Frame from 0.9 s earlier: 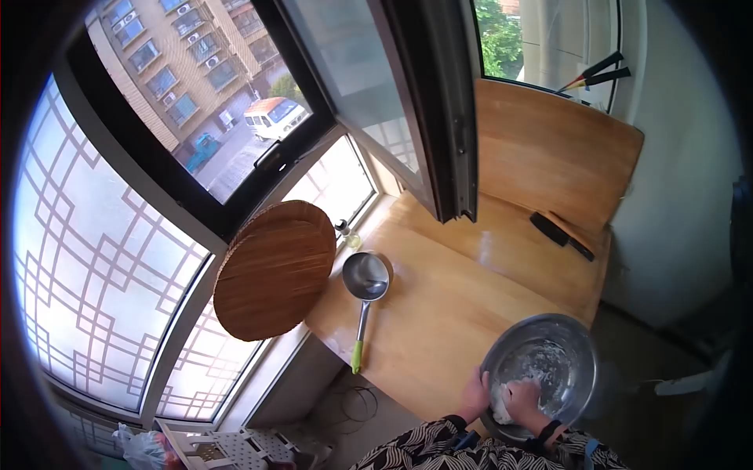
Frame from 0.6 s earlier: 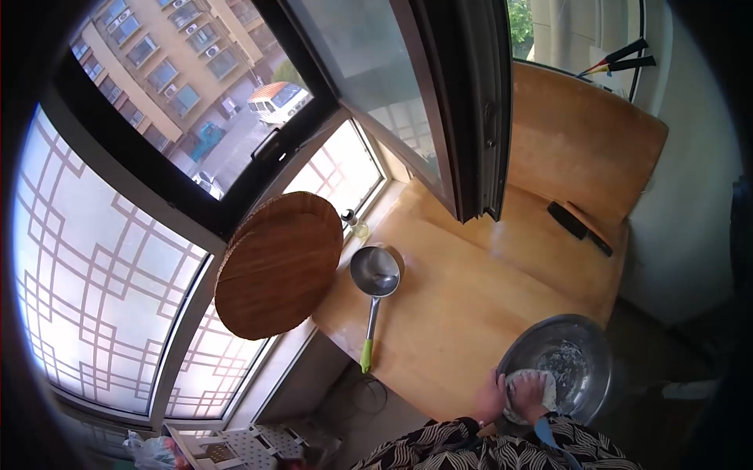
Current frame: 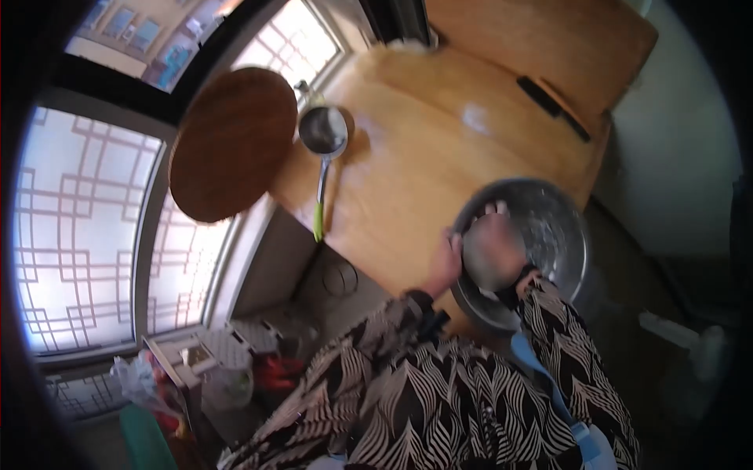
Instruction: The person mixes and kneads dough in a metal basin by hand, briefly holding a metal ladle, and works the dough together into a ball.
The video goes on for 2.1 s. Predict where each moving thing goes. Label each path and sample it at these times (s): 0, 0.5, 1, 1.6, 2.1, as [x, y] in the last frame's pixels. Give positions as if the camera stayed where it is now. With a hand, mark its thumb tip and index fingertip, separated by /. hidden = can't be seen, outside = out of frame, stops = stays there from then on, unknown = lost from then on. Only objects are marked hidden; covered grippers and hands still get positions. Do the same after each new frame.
white dough lump: [486, 250] [484, 282] [489, 275] [486, 252] hidden
left hand: [458, 236]/[449, 227] [452, 267]/[446, 270] [455, 271]/[459, 270] [345, 178]/[356, 177] [351, 179]/[360, 178]
right hand: [475, 221]/[486, 208] [479, 282]/[488, 263] [479, 278]/[491, 248] [466, 246]/[478, 232] [481, 255]/[493, 248]

